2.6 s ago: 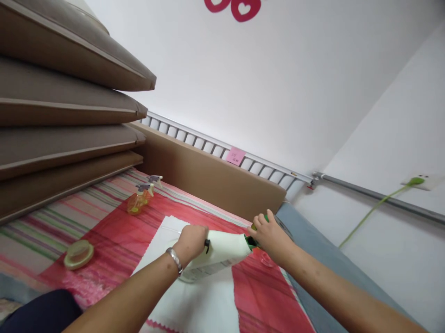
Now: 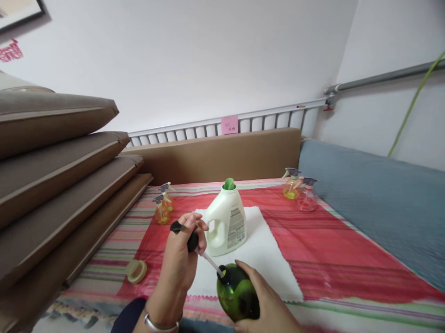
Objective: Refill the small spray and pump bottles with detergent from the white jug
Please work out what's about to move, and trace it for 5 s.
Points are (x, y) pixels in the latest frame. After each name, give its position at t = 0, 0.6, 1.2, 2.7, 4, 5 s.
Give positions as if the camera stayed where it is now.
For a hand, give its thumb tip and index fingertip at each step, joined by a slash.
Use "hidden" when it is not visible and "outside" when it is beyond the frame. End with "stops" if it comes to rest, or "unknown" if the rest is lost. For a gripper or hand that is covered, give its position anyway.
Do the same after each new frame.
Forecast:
dark green bottle: (237, 293) (234, 289) (234, 286) (215, 274) (223, 276) (229, 292)
black pump head with tube: (189, 236) (214, 245) (216, 248) (196, 239) (199, 245) (205, 251)
left hand: (196, 215)/(200, 217) (230, 247)/(232, 238) (225, 261)/(226, 246) (201, 266)/(193, 220) (216, 265)/(202, 229) (219, 277)/(216, 257)
right hand: (245, 325)/(236, 263) (239, 320)/(236, 256) (238, 318)/(238, 254) (217, 311)/(218, 243) (223, 311)/(220, 248) (227, 329)/(214, 258)

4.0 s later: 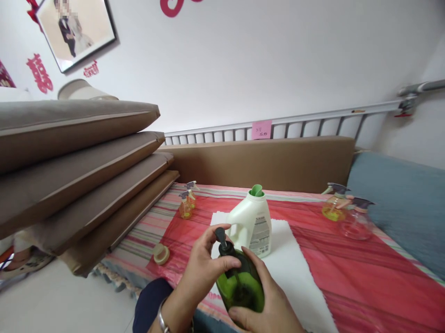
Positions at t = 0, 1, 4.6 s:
dark green bottle: (240, 283) (245, 300) (179, 222)
black pump head with tube: (223, 241) (227, 248) (176, 207)
left hand: (242, 261)/(229, 226) (244, 273)/(241, 255) unknown
right hand: (242, 309)/(243, 250) (246, 325)/(237, 258) unknown

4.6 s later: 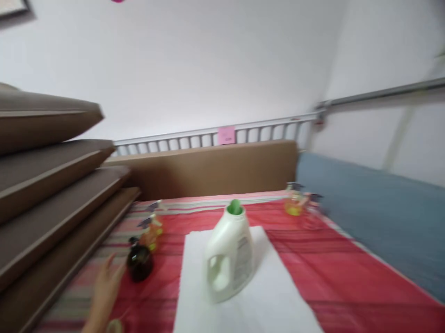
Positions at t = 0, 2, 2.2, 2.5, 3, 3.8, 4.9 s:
clear pink bottle: (312, 217) hidden hidden hidden outside outside outside
grey spray head with pink trigger: (314, 199) hidden hidden hidden outside hidden outside

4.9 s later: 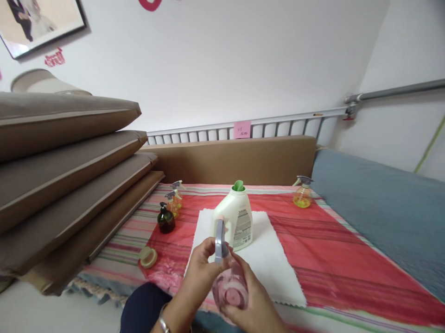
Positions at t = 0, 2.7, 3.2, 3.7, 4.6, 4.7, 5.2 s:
white detergent jug: (234, 219) (234, 215) (237, 228) stops
clear pink bottle: (230, 288) (317, 256) (307, 210) (302, 207) (297, 203) (296, 202) (295, 194)
grey spray head with pink trigger: (220, 240) (210, 201) (220, 210) (223, 212) stops
left hand: (232, 259)/(227, 250) (225, 209)/(222, 195) (228, 221)/(233, 209) (229, 224)/(235, 216) (229, 223)/(238, 213) stops
right hand: (229, 304)/(229, 252) (322, 265)/(321, 232) (315, 223)/(306, 195) (317, 216)/(294, 192) (315, 204)/(288, 189) (314, 202)/(287, 189) (300, 196)/(280, 188)

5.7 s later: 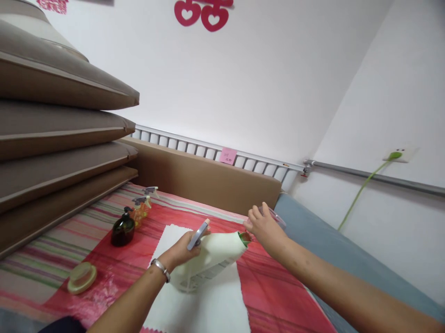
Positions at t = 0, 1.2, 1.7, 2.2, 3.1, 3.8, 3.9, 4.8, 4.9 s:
white detergent jug: (207, 259) (196, 254) (207, 235) (218, 231) stops
clear pink bottle: (268, 224) (273, 268) hidden hidden (209, 317) (208, 318) stops
grey spray head with pink trigger: (198, 236) (173, 231) (180, 225) (165, 213) (171, 223) (212, 261) (214, 258) (208, 251) (207, 250)
left hand: (198, 251)/(209, 235) (188, 241)/(190, 223) (198, 229)/(192, 215) (186, 224)/(178, 204) (197, 243)/(198, 217) (233, 305)/(229, 256) (231, 295)/(230, 261) (219, 267)/(220, 264) (219, 266)/(218, 264)
right hand: (254, 230)/(248, 223) (271, 271)/(271, 243) unknown

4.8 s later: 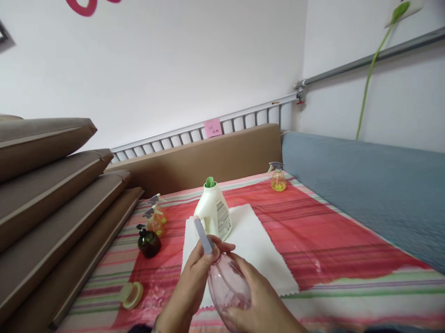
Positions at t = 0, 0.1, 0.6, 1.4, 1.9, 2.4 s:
clear pink bottle: (229, 290) (229, 290) (230, 290) (228, 293) (218, 300) (219, 298)
grey spray head with pink trigger: (204, 237) (204, 237) (209, 233) (214, 231) (199, 244) (200, 244)
left hand: (217, 247)/(222, 242) (217, 246)/(220, 243) (213, 246)/(215, 237) (214, 248)/(215, 240) (211, 264)/(215, 255) (207, 261)/(210, 250)
right hand: (234, 309)/(225, 253) (234, 308)/(226, 253) (235, 309)/(227, 254) (229, 310)/(223, 255) (221, 324)/(209, 261) (223, 316)/(213, 258)

